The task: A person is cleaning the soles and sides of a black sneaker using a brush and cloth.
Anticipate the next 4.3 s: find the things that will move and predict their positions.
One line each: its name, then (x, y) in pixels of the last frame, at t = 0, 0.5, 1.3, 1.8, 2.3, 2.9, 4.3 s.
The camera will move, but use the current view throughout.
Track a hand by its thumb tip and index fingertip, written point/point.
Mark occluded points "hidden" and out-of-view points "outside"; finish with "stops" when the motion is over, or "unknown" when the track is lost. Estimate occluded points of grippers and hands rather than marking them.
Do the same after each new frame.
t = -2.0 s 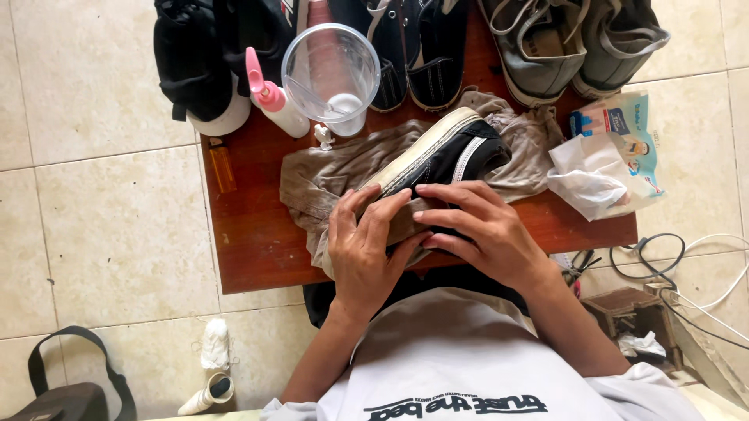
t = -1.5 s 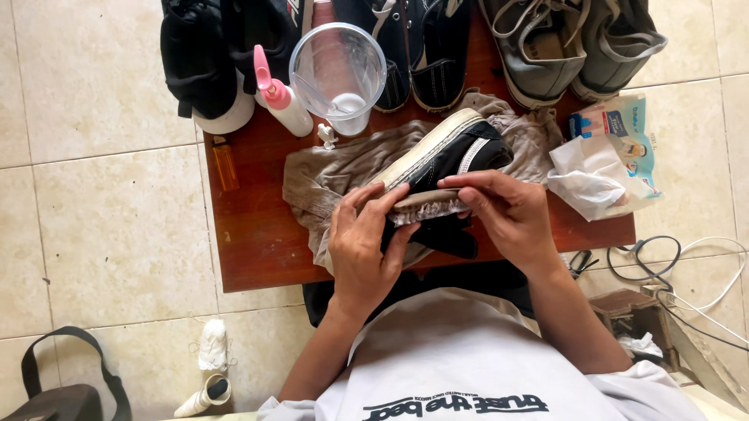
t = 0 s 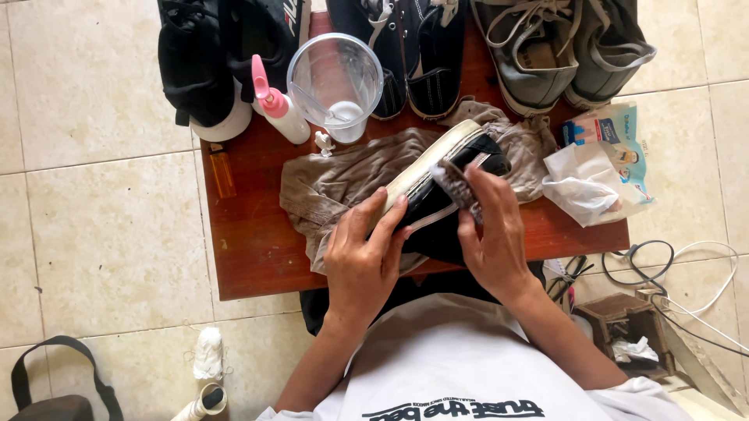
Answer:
black sneaker with white side stripe: (435, 194) (440, 193) (446, 191) (442, 191) (415, 199) (412, 194) (419, 196)
small wooden shoe brush: (459, 188) (461, 188) (530, 143) (509, 149) (523, 154) (509, 151) (472, 206)
left hand: (410, 226)/(405, 200) (411, 228)/(409, 202) (411, 226)/(416, 204) (401, 220)/(408, 201) (369, 185)/(375, 168) (401, 203)/(404, 184) (434, 204)/(428, 199)
right hand: (465, 209)/(467, 172) (463, 206)/(450, 182) (522, 165)/(515, 137) (507, 156)/(495, 136) (540, 167)/(528, 135) (514, 156)/(530, 110) (455, 216)/(480, 186)

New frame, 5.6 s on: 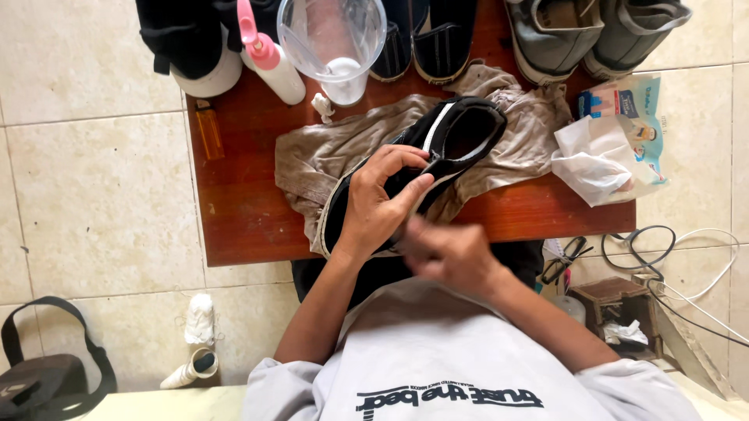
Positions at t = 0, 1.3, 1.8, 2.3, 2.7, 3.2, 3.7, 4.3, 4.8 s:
black sneaker with white side stripe: (415, 164) (400, 182) (406, 174) (399, 160) (395, 169) (401, 189) (405, 192) (400, 189) (397, 189)
small wooden shoe brush: (410, 237) (369, 290) (382, 215) (378, 213) (360, 216) (319, 210) (293, 201) (301, 183) (336, 207)
left hand: (431, 173)/(426, 166) (311, 205)/(330, 193) (371, 265)/(336, 181) (341, 234)/(316, 149) (361, 224)/(351, 204) (349, 219)/(296, 182) (302, 199)/(289, 175) (316, 190)/(309, 164) (343, 228)/(350, 210)
right hand: (403, 263)/(403, 226) (369, 305)/(340, 271) (380, 236)/(370, 188) (370, 236)/(373, 179) (372, 249)/(379, 190) (398, 220)/(416, 225) (398, 221)/(416, 234) stops

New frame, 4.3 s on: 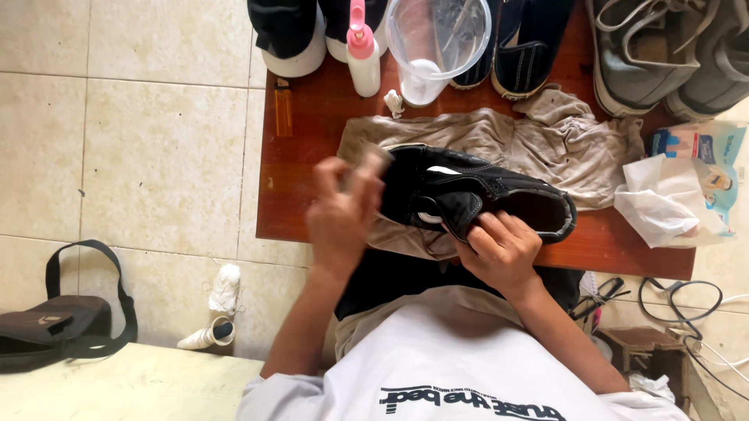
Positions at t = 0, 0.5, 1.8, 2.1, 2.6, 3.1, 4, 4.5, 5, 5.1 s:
small wooden shoe brush: (367, 173) (395, 202) (381, 187) (403, 196) (356, 169) (421, 226) (428, 208) (409, 184) (475, 218) (435, 174)
left hand: (380, 182)/(378, 156) (398, 223)/(409, 207) (387, 206)/(390, 187) (411, 217)/(416, 199) (365, 188)/(365, 162) (417, 237)/(436, 234) (431, 236)/(439, 205) (418, 203)/(425, 170) (473, 241)/(493, 209) (436, 191)/(449, 157)
right hand: (457, 223)/(474, 245) (453, 227)/(473, 244) (452, 234)/(476, 242) (450, 232)/(477, 241) (448, 231)/(475, 242) (474, 204)/(479, 216) (481, 217)/(487, 231) (487, 227)/(483, 234) (491, 231)/(485, 243) (485, 230)/(482, 242)

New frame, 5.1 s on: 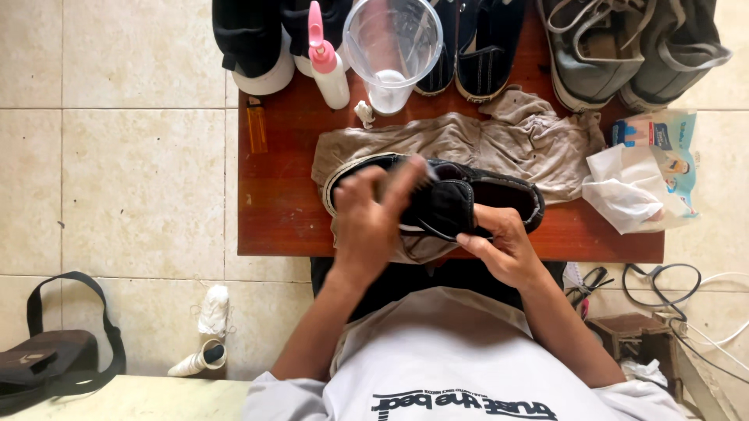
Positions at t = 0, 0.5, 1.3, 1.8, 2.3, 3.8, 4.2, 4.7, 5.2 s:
black sneaker with white side stripe: (435, 199) (436, 190) (433, 202) (435, 203) (434, 206) (461, 214) (472, 199) (456, 197) (460, 199)
small wooden shoe brush: (405, 180) (420, 217) (347, 162) (388, 138) (394, 148) stops
left hand: (408, 196)/(417, 163) (418, 236)/(433, 203) (346, 179)/(334, 144) (380, 156)/(379, 123) (343, 199)/(327, 174) (358, 234)/(336, 214) (371, 223)/(342, 189) (340, 203)/(320, 177) (342, 202)/(331, 174)
right hand: (458, 231)/(456, 243) (452, 224)/(459, 242) (448, 250)/(468, 233) (464, 245)/(470, 245) (551, 203)/(537, 176) (570, 167)/(546, 133) (599, 154)/(559, 134) (598, 183)/(567, 140) (607, 182)/(577, 157)

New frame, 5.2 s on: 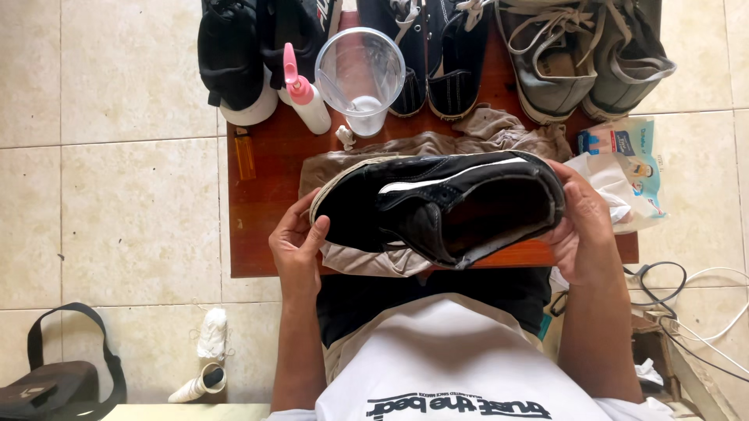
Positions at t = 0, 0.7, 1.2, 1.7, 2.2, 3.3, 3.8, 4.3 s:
black sneaker with white side stripe: (438, 208) (472, 193) (459, 180) (437, 177) (439, 192) (470, 183) (473, 182) (468, 186)
left hand: (328, 217)/(317, 192) (394, 262)/(358, 186) (351, 216)/(333, 174) (303, 200)/(312, 174) (327, 212)/(321, 177) (333, 198)/(352, 197) (325, 197)/(342, 196) (328, 207)/(343, 192)
right hand: (571, 185)/(544, 163) (606, 160)/(561, 197) (586, 183)/(561, 206) (527, 219)/(528, 183) (560, 178)/(545, 157) (622, 178)/(589, 161) (606, 197)/(600, 159) (601, 200)/(605, 161)

